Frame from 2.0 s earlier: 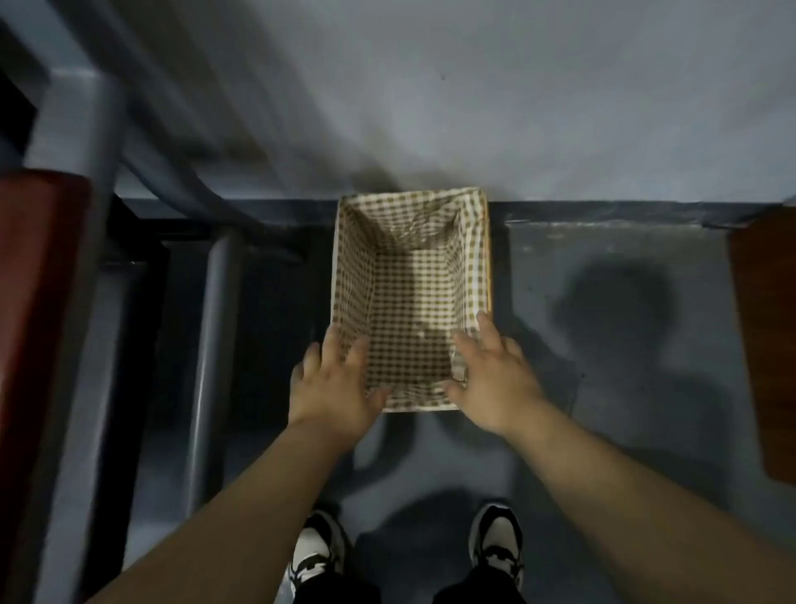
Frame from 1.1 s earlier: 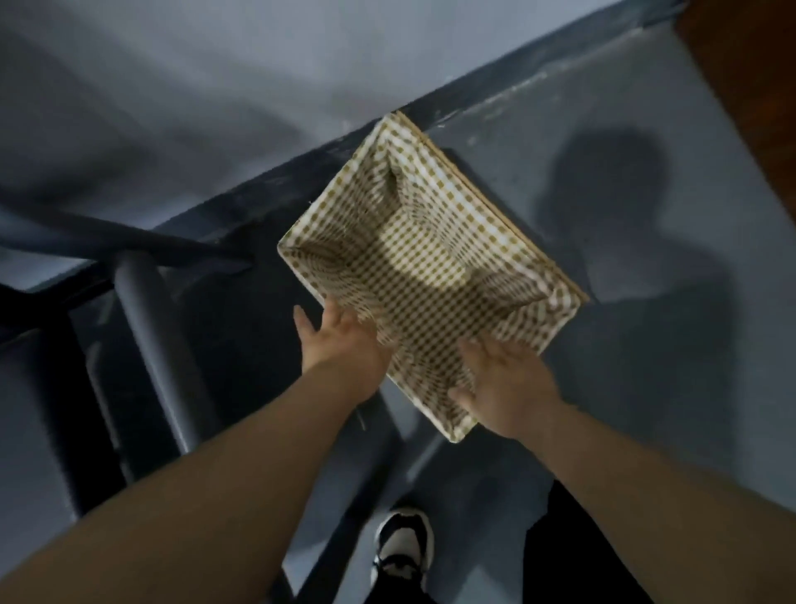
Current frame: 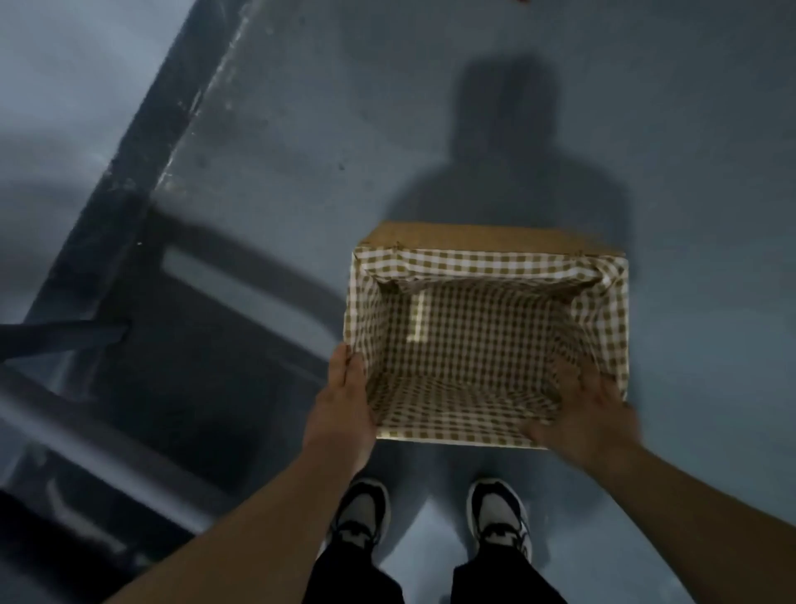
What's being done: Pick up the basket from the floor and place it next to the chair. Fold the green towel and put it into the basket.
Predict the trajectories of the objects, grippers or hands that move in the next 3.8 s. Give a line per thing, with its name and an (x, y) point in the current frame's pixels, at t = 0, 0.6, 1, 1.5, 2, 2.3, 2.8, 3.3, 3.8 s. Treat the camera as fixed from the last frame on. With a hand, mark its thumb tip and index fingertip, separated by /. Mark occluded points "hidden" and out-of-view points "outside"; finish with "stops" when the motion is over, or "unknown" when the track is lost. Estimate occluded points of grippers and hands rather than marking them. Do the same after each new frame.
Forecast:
checkered-lined basket: (488, 336) (518, 508) (532, 572) outside hidden hidden hidden hidden hidden
left hand: (360, 404)/(353, 348) (375, 530)/(375, 464) (377, 573)/(383, 506) outside unknown
right hand: (514, 416)/(563, 347) (527, 594)/(590, 535) outside/(595, 579) outside unknown

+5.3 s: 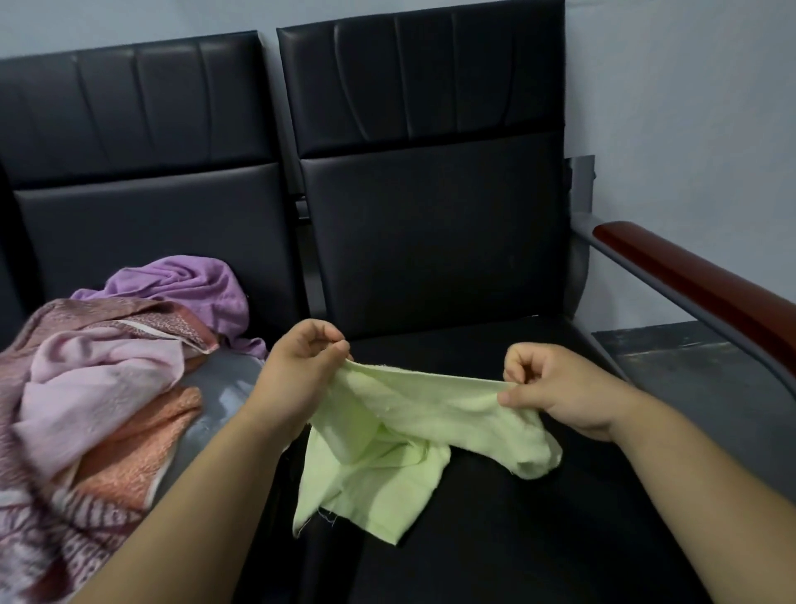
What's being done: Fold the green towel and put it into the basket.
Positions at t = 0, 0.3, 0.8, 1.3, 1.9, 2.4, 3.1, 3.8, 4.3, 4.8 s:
light green towel: (400, 430) (410, 434) (404, 419) (411, 421) (413, 423) (407, 423) (445, 394) (475, 354) (386, 192) (456, 360)
left hand: (345, 343)/(342, 344) (390, 422)/(397, 404) (362, 342)/(371, 343) (385, 355)/(388, 355) (354, 329)/(378, 335) (352, 343)/(370, 343) (359, 212)/(386, 203) (280, 159)/(293, 137) (261, 3)/outside (350, 390)/(369, 359)
right hand: (497, 404)/(520, 390) (498, 357)/(490, 352) (478, 417)/(471, 410) (471, 400)/(468, 391) (468, 423)/(457, 420) (455, 414)/(448, 406) (534, 327)/(518, 316) (564, 217)/(516, 190) outside (594, 365)/(553, 353)

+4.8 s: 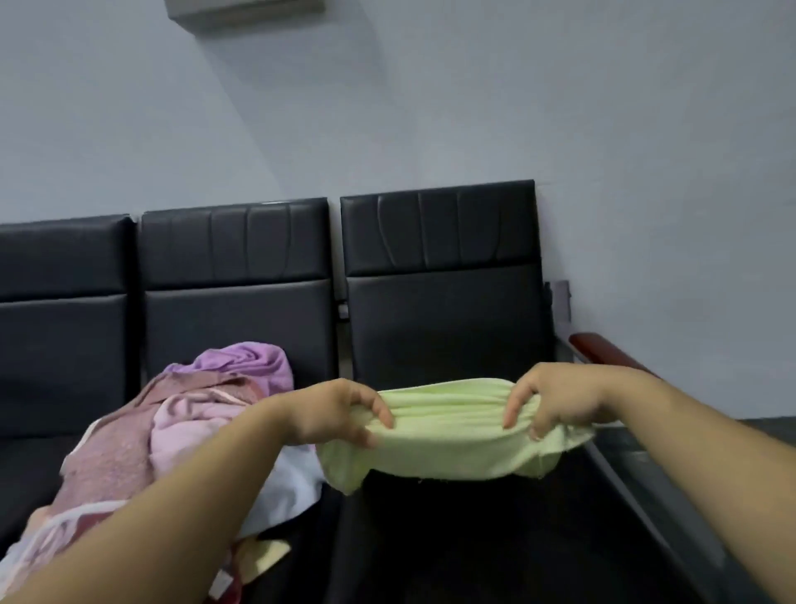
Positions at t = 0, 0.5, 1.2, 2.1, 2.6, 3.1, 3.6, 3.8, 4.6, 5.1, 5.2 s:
light green towel: (448, 433) (451, 558) outside (462, 601) (461, 596) (458, 592) (431, 389) (437, 306) (458, 538) (467, 547) (465, 544)
left hand: (376, 446)/(389, 426) (384, 546)/(391, 528) (362, 505)/(368, 511) (352, 505)/(356, 495) (354, 496)/(356, 491) (346, 490)/(345, 492) (320, 335)/(326, 331) (316, 290)/(324, 286) (345, 521)/(349, 522) (414, 499)/(414, 494) (413, 502)/(411, 489)
right hand: (534, 439)/(506, 429) (496, 534)/(478, 525) (520, 523)/(514, 506) (536, 492)/(530, 492) (536, 489)/(528, 480) (537, 494)/(523, 485) (531, 303)/(518, 296) (558, 265)/(541, 257) (560, 516)/(543, 510) (514, 467)/(509, 459) (522, 461)/(517, 456)

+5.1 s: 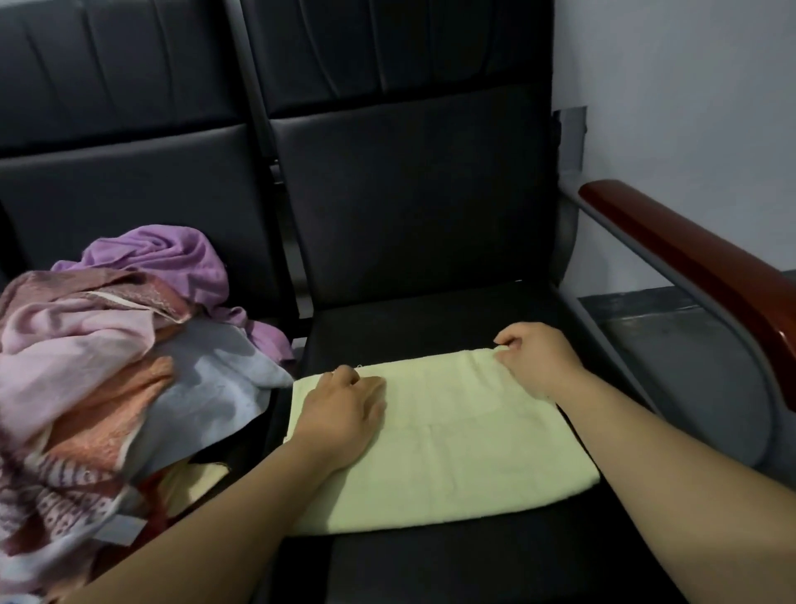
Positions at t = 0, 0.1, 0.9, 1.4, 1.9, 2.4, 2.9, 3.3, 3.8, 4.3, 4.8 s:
light green towel: (442, 442) (440, 438) (431, 443) (433, 449) (429, 442) (415, 415) (420, 416) (433, 408) (437, 408) (428, 407) (432, 439)
left hand: (379, 399)/(380, 390) (377, 401)/(377, 384) (324, 459)/(334, 436) (319, 474)/(321, 452) (304, 454)/(301, 440) (288, 397)/(287, 384) (412, 422)/(415, 415) (410, 408)/(405, 384) (400, 506)/(420, 486) (369, 436)/(367, 434) (372, 376)/(376, 368)
right hand: (499, 352)/(494, 344) (510, 344)/(503, 338) (523, 415)/(508, 398) (535, 386)/(526, 370) (531, 378)/(522, 363) (497, 327)/(489, 311) (489, 379)/(470, 365) (487, 472)/(469, 454) (485, 517)/(481, 479) (494, 441)/(485, 425) (478, 369)/(473, 363)

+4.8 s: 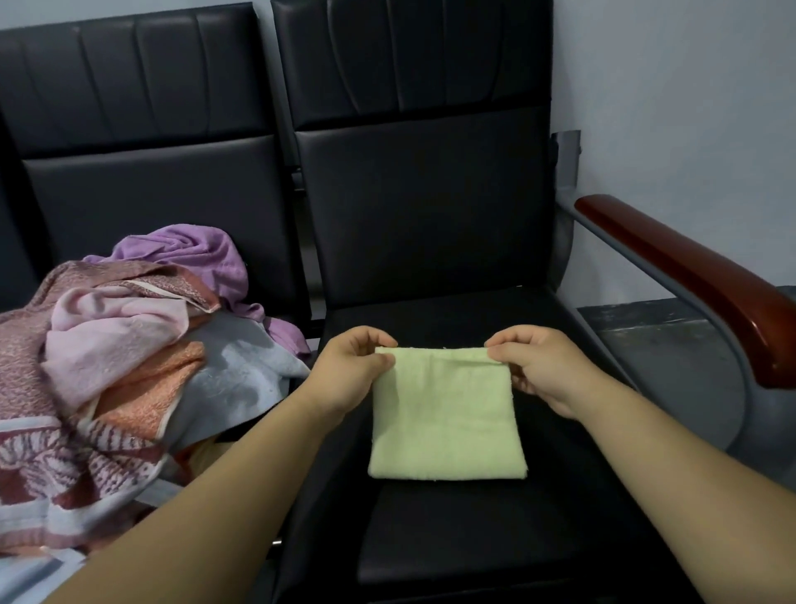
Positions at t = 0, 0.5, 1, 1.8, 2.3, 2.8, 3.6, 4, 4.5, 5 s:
light green towel: (445, 415) (445, 405) (437, 400) (440, 401) (444, 394) (454, 401) (492, 390) outside outside outside
left hand: (391, 359)/(395, 350) (397, 365)/(398, 348) (411, 457)/(417, 416) (391, 386)/(392, 377) (404, 379)/(398, 347) (436, 416)/(446, 383) (486, 413)/(479, 365) outside outside outside
right hand: (486, 353)/(482, 348) (484, 343)/(482, 335) (473, 451)/(453, 417) (486, 407)/(470, 372) (490, 385)/(477, 361) (473, 388)/(473, 366) (502, 389)/(490, 353) outside outside outside

